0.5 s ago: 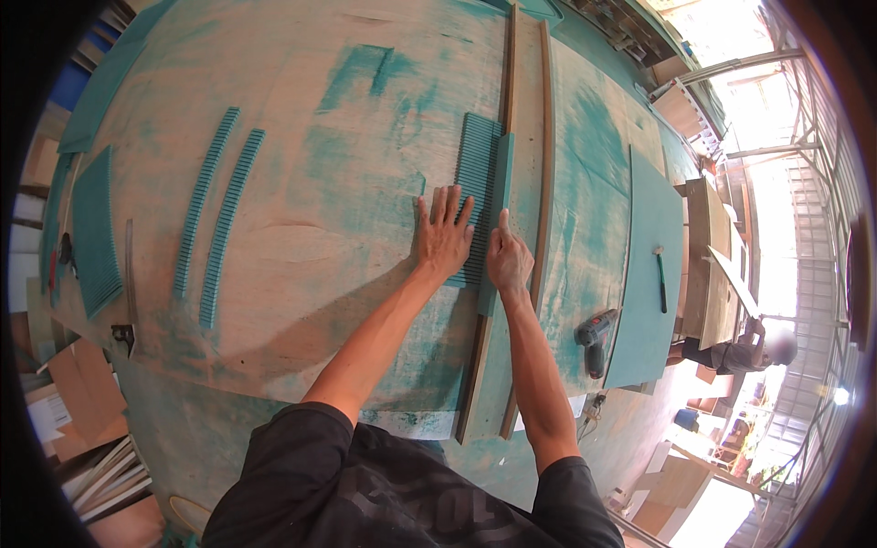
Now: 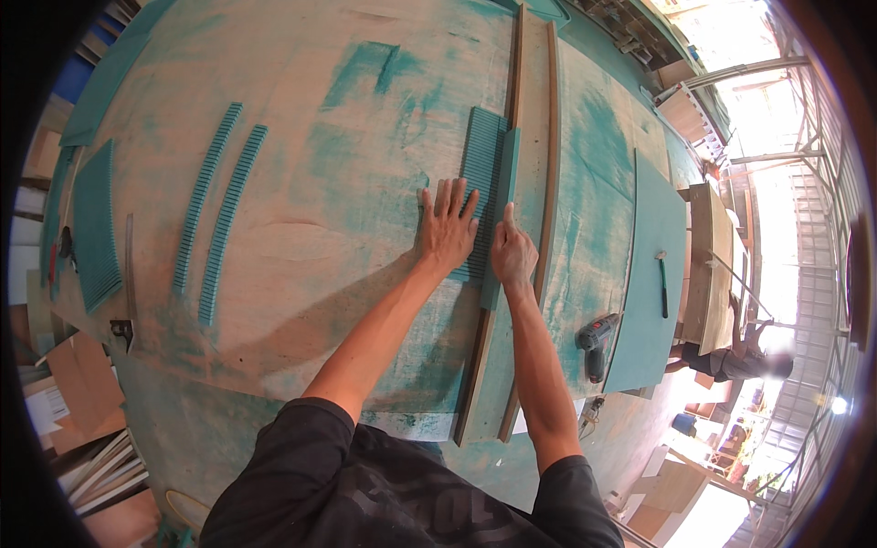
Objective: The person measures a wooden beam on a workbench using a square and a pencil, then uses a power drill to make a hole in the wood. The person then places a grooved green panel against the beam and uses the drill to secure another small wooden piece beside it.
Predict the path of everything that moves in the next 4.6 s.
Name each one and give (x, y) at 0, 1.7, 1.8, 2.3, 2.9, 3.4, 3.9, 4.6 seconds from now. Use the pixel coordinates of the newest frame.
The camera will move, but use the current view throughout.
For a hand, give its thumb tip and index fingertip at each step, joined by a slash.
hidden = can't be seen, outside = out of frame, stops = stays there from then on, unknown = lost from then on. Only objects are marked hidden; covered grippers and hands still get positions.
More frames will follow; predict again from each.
wide grooved green panel: (478, 181) (477, 182) (478, 182) (479, 173) (482, 163) (472, 144) (449, 111) (449, 104)
narrow grooved green strip: hidden hidden hidden hidden hidden (494, 165) (501, 161) (545, 128)
smooth green push board: (503, 208) (503, 196) (504, 196) (505, 187) (507, 178) (506, 172) (508, 173) (574, 253)
left hand: (475, 220)/(475, 188) (461, 268)/(465, 235) (461, 268)/(465, 235) (464, 257)/(468, 225) (467, 246)/(470, 215) (464, 222)/(465, 191) (474, 170)/(469, 157) (485, 134)/(482, 137)
right hand: (500, 225)/(509, 205) (501, 210)/(508, 192) (502, 209)/(509, 191) (506, 197)/(512, 179) (506, 187)/(513, 170) (506, 184)/(512, 167) (507, 186)/(513, 168) (569, 273)/(585, 259)

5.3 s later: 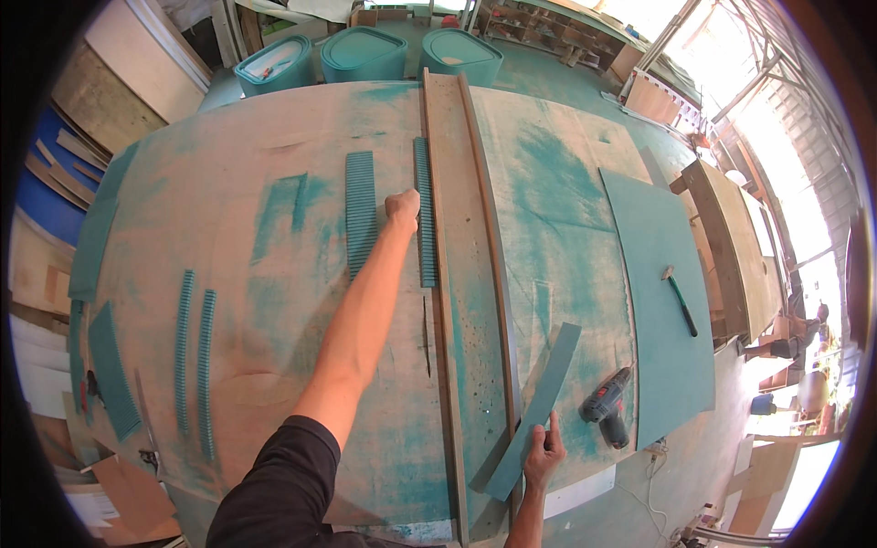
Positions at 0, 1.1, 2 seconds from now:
left hand: (418, 193)/(416, 199) (422, 202)/(413, 198) (254, 365)/(271, 344)

